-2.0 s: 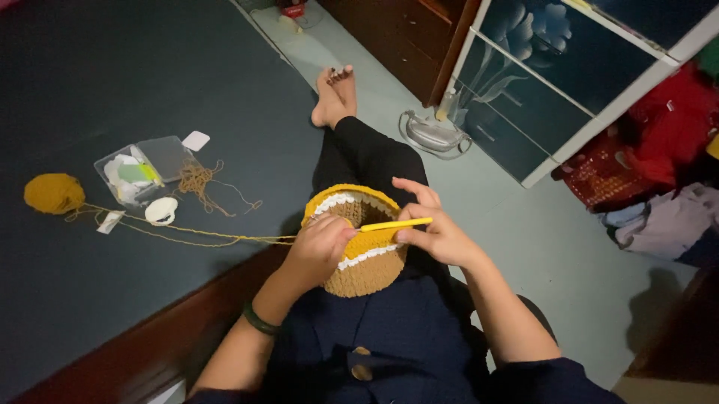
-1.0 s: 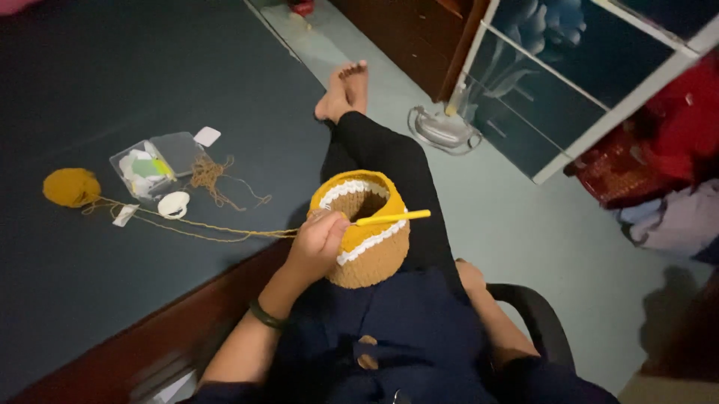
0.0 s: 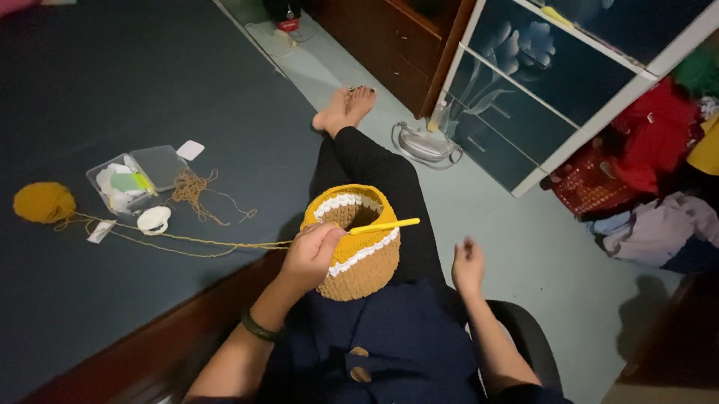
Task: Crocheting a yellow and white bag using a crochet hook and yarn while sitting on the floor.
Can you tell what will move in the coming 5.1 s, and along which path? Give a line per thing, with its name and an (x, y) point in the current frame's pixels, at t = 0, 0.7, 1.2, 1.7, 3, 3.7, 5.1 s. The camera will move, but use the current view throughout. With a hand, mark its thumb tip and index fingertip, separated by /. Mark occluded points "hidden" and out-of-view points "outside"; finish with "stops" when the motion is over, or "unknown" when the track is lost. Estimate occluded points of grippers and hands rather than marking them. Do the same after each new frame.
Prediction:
yellow, white and tan crocheted bag: (353, 242) (355, 239) (357, 239) (358, 237) (344, 234) (345, 230) (352, 233)
yellow crochet hook: (380, 227) (362, 237) (369, 234) (373, 239) (411, 254) (384, 252) (384, 249)
left hand: (343, 229)/(340, 245) (336, 241)/(338, 241) (350, 240)/(344, 214) (350, 248)/(347, 242) (378, 264)/(376, 257) (378, 256)/(370, 249) (386, 256)/(379, 235)
right hand: (459, 245)/(468, 241) (377, 244)/(361, 233) (380, 242)/(361, 229) (380, 245)/(365, 230) (420, 260)/(391, 254) (392, 257)/(384, 239) (388, 257)/(378, 241)

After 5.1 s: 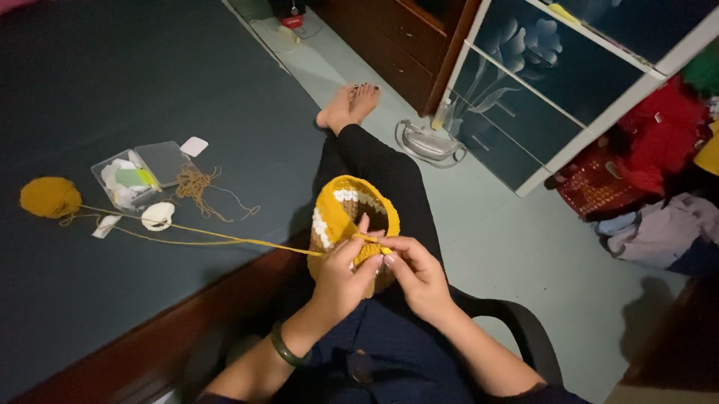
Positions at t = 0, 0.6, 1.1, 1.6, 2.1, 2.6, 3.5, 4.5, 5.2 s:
yellow, white and tan crocheted bag: (354, 233) (364, 237) (369, 236) (366, 234) (369, 238) (368, 237) stops
yellow crochet hook: (386, 250) (416, 249) (418, 250) (386, 244) (403, 244) (394, 253) (392, 256) (413, 248) (396, 254)
left hand: (389, 258)/(381, 236) (380, 272)/(386, 258) (381, 272)/(393, 264) (372, 256)/(374, 247) (364, 255)/(370, 246) (367, 254)/(369, 240) (370, 260)/(370, 244) (386, 271)/(386, 243) (378, 263)/(382, 251)
right hand: (390, 258)/(380, 243) (428, 243)/(407, 250) (425, 247)/(418, 257) (394, 247)/(369, 236) (410, 249)/(382, 244) (392, 263)/(371, 248) (399, 258)/(376, 238) (415, 243)/(407, 250) (403, 257)/(380, 247)

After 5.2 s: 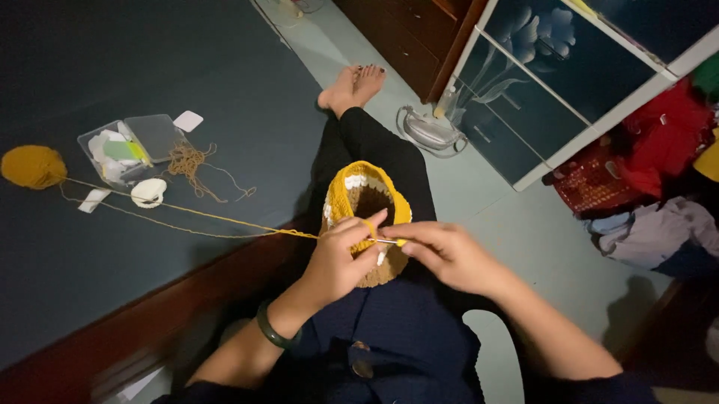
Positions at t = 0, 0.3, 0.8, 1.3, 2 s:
yellow crochet hook: (401, 242) (391, 235) (409, 238) (386, 241) (393, 251)
left hand: (381, 250)/(386, 239) (372, 243)/(376, 231) (372, 246)/(381, 229) (386, 252)/(371, 223) (380, 254)/(377, 240)
right hand: (407, 246)/(385, 234) (412, 240)/(382, 230) (418, 248)/(388, 237) (392, 247)/(387, 230) (403, 254)/(381, 237)

